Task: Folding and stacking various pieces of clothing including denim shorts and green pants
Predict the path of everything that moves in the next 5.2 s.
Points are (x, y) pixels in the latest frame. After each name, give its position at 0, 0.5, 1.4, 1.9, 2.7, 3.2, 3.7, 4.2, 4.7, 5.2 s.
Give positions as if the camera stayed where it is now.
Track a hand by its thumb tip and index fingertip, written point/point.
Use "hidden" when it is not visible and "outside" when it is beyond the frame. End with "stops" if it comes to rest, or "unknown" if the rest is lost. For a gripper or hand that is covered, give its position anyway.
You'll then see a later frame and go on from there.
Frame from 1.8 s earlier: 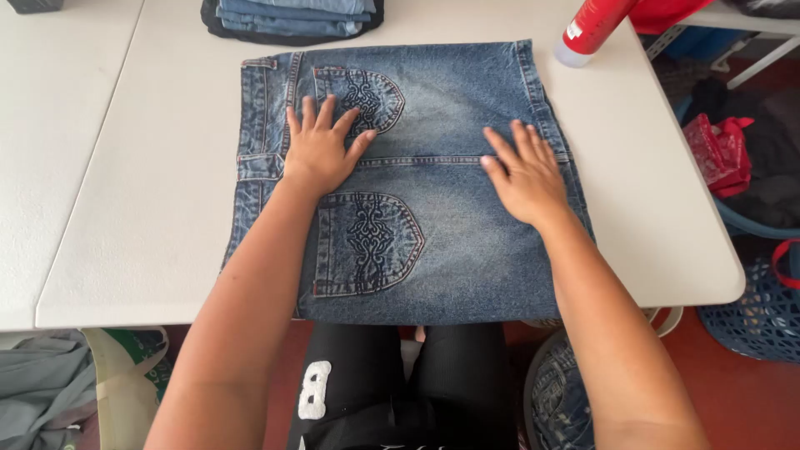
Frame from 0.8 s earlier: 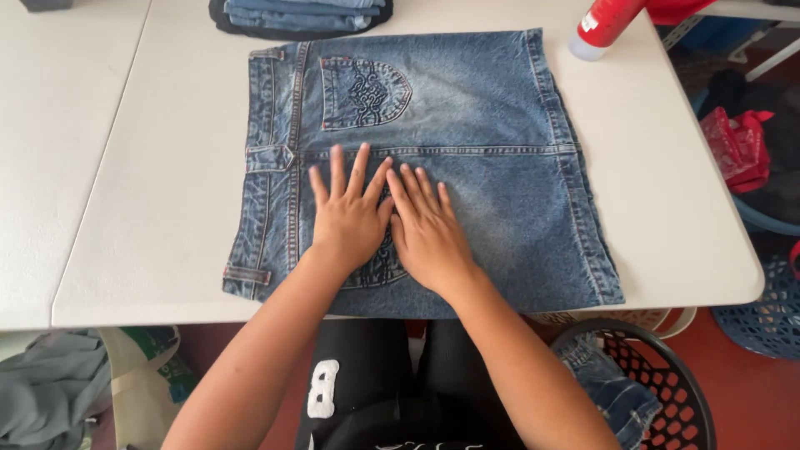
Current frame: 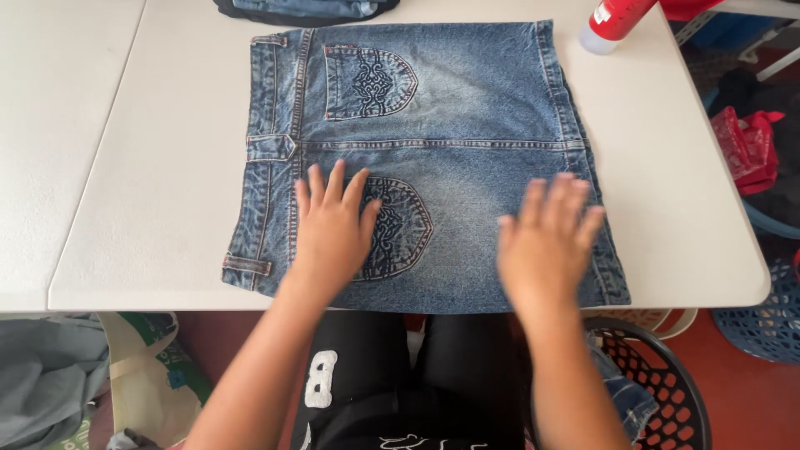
left hand: (379, 206)/(364, 171) (388, 234)/(363, 186) (378, 172)/(358, 132) (389, 121)/(383, 109) (392, 82)/(365, 55) (375, 86)/(367, 58) (374, 86)/(360, 57) (354, 90)/(352, 68) (379, 143)/(361, 115) (395, 149)/(356, 109)
right hand: (505, 219)/(537, 185) (473, 245)/(486, 201) (498, 151)/(504, 120) (443, 123)/(446, 97) (497, 78)/(504, 56) (403, 62)/(408, 38) (486, 61)/(497, 38) (462, 76)/(455, 63) (414, 162)/(409, 128) (514, 168)/(539, 133)

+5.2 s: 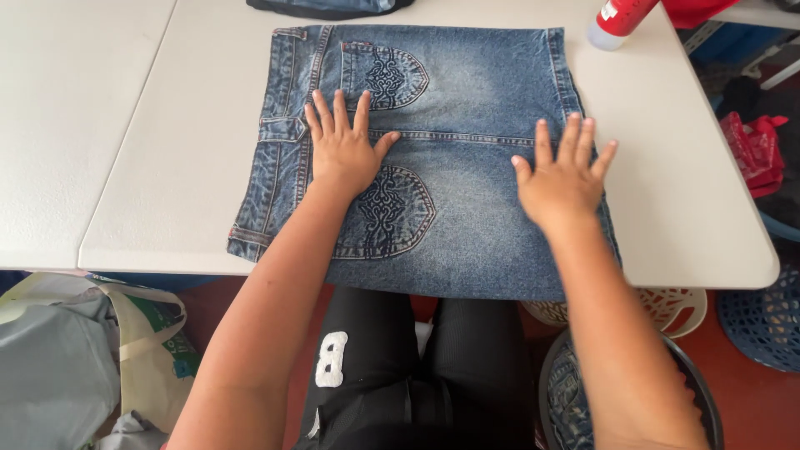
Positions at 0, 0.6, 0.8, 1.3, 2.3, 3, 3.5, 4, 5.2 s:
blue denim skirt with embroidered pockets: (425, 159) (425, 159) (425, 159) (425, 159) (425, 121) (427, 103) (425, 104) (432, 103) (432, 103)
left hand: (400, 136)/(364, 97) (389, 132)/(367, 103) (388, 138)/(361, 100) (412, 227)/(410, 189) (356, 209)/(353, 190) (356, 133)/(352, 110) (364, 128)/(351, 114) (424, 152)/(415, 109) (376, 169)/(376, 128)
right hand: (516, 158)/(542, 125) (445, 186)/(457, 154) (491, 198)/(506, 164) (399, 272)/(409, 252) (572, 218)/(546, 202) (546, 128)/(548, 108) (477, 111)/(455, 91) (406, 170)/(405, 127) (506, 164)/(495, 141)

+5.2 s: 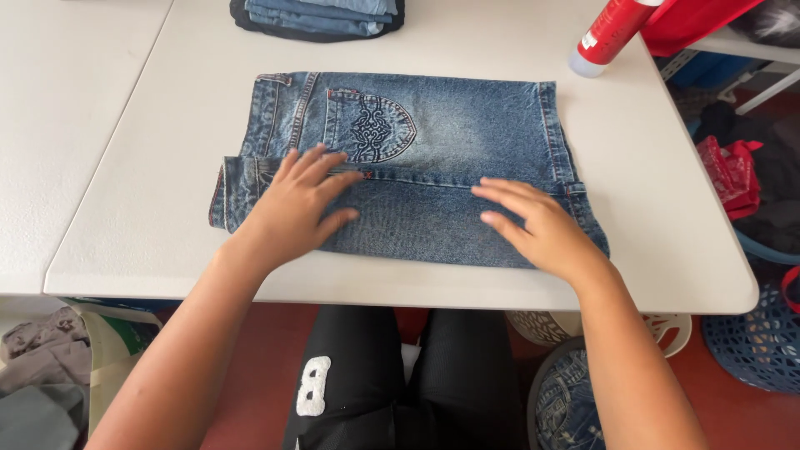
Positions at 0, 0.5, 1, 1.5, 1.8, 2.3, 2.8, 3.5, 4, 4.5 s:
blue denim skirt with embroidered pockets: (406, 170) (401, 161) (392, 152) (393, 169) (406, 175) (399, 157) (405, 152) stops
left hand: (357, 217)/(357, 176) (335, 171)/(328, 147) (325, 257)/(335, 194) (278, 232)/(283, 200) (272, 192)/(275, 164) (306, 127)/(297, 121) (305, 121)/(300, 75) (364, 148)/(348, 116) (366, 142)/(349, 111) (297, 109)/(255, 101)
right hand: (482, 216)/(472, 191) (493, 160)/(483, 154) (460, 245)/(450, 213) (523, 236)/(509, 228) (590, 179)/(564, 165) (495, 111)/(484, 115) (463, 110)/(454, 80) (484, 138)/(488, 110) (525, 133)/(518, 113) (499, 144)/(498, 122)

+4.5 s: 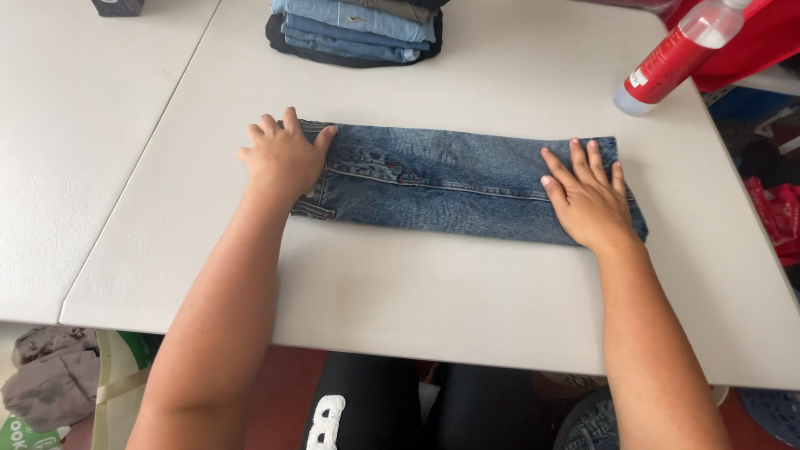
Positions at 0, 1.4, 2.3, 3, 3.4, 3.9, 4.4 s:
blue denim skirt with embroidered pockets: (452, 183) (469, 134) (452, 231) (445, 202) (441, 197) (437, 193) (428, 189)
left hand: (331, 127)/(288, 115) (334, 123)/(344, 91) (344, 172)/(346, 126) (434, 202)/(444, 183) (395, 217)/(440, 179) (392, 219)/(432, 182) (399, 152)/(389, 119)
right hand: (546, 178)/(544, 154) (608, 168)/(606, 146) (599, 187)/(597, 168) (512, 247)/(516, 194) (539, 201)/(509, 173) (563, 218)/(522, 184) (537, 185)/(536, 171)

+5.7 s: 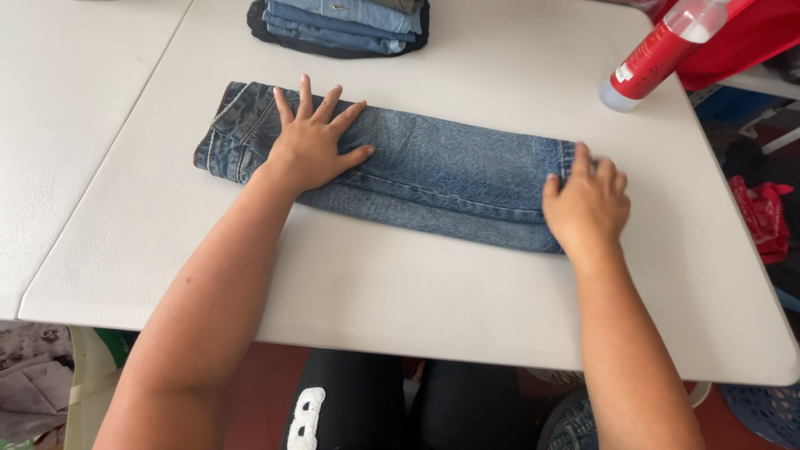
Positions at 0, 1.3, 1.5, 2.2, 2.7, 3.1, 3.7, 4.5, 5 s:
blue denim skirt with embroidered pockets: (398, 171) (326, 144) (323, 144) (345, 163) (345, 164) (344, 164) (345, 162) (365, 167) (367, 173)
left hand: (372, 149)/(363, 100) (349, 75)/(388, 106) (368, 81)/(394, 110) (392, 161)/(396, 136) (401, 134)/(402, 92) (393, 190)/(397, 141) (402, 203)/(402, 138) (385, 162)/(400, 148) (371, 144)/(387, 132)
right hand: (554, 176)/(583, 144) (344, 97)/(377, 51) (352, 84)/(380, 59) (393, 154)/(390, 119) (393, 159)/(399, 132) (398, 160)/(404, 115) (394, 151)/(405, 128) (393, 171)/(390, 119) (378, 175)/(396, 117)

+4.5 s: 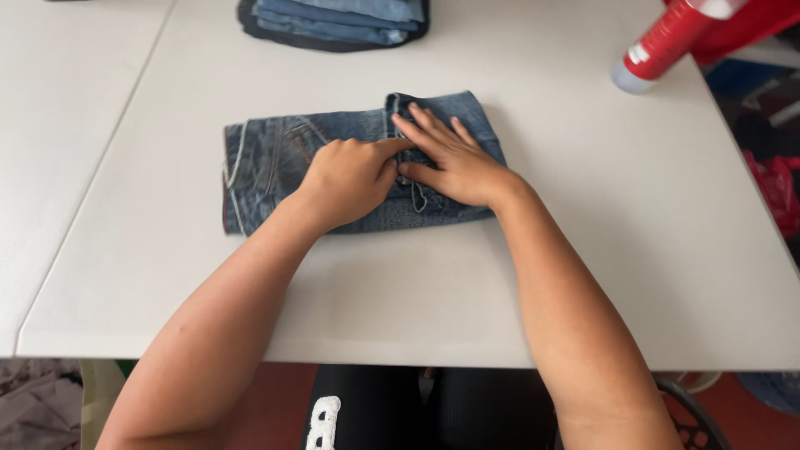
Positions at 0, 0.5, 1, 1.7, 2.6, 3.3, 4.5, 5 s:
blue denim skirt with embroidered pockets: (369, 169) (371, 174) (376, 167) (375, 173) (369, 165) (369, 166) (376, 167) (407, 171)
left hand: (390, 163)/(404, 146) (374, 143)/(390, 129) (377, 148)/(391, 134) (427, 159)/(411, 112) (391, 165)/(396, 118) (380, 158)/(393, 111) (413, 168)/(422, 137) (443, 174)/(451, 118)
right hand: (399, 172)/(393, 116) (384, 178)/(399, 113) (424, 152)/(424, 100) (465, 131)/(489, 112) (397, 155)/(400, 99) (414, 187)/(412, 111) (479, 145)/(496, 107) (505, 152)/(523, 76)

